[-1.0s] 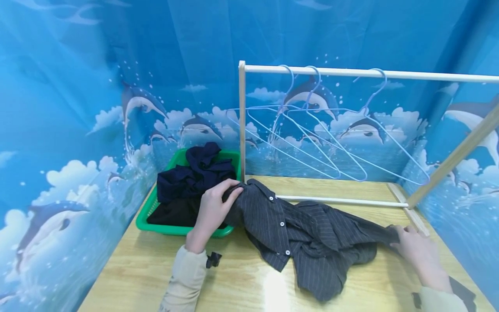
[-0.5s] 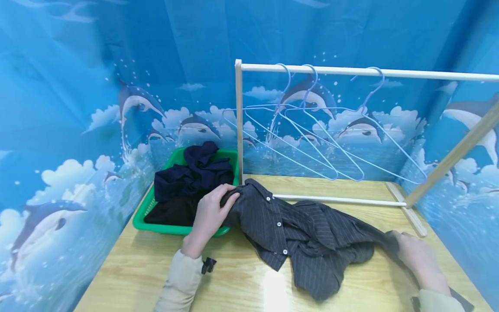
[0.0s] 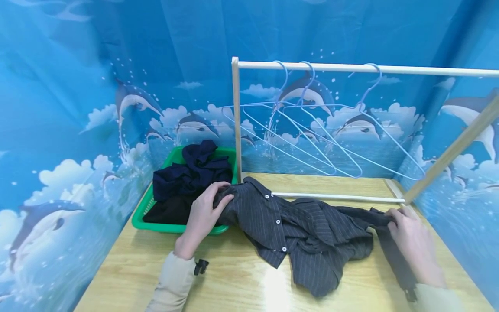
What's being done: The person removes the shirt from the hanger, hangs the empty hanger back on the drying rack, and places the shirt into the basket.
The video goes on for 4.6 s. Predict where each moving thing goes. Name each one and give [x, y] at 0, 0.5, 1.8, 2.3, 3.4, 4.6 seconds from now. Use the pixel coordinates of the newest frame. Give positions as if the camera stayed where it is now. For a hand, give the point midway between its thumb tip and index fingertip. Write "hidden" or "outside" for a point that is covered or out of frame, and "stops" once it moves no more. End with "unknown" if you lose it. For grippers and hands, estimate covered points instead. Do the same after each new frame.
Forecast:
dark gray pinstriped shirt: [301, 231] [300, 231] [299, 234] [299, 234] [292, 238] [286, 242]
left hand: [231, 190] [238, 191] [267, 189] [314, 231] [258, 197] [294, 226]
right hand: [390, 220] [356, 201] [324, 222] [334, 240] [324, 238] [306, 232]

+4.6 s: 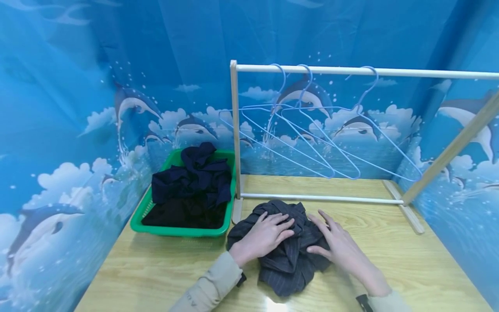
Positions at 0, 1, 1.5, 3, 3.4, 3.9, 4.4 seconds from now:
dark gray pinstriped shirt: [285, 244] [284, 243] [282, 243] [284, 242] [280, 213] [230, 183] hidden
left hand: [293, 227] [278, 235] [275, 234] [274, 229] [267, 206] [221, 176] unknown
right hand: [306, 233] [294, 243] [293, 241] [294, 232] [290, 210] [243, 180] unknown

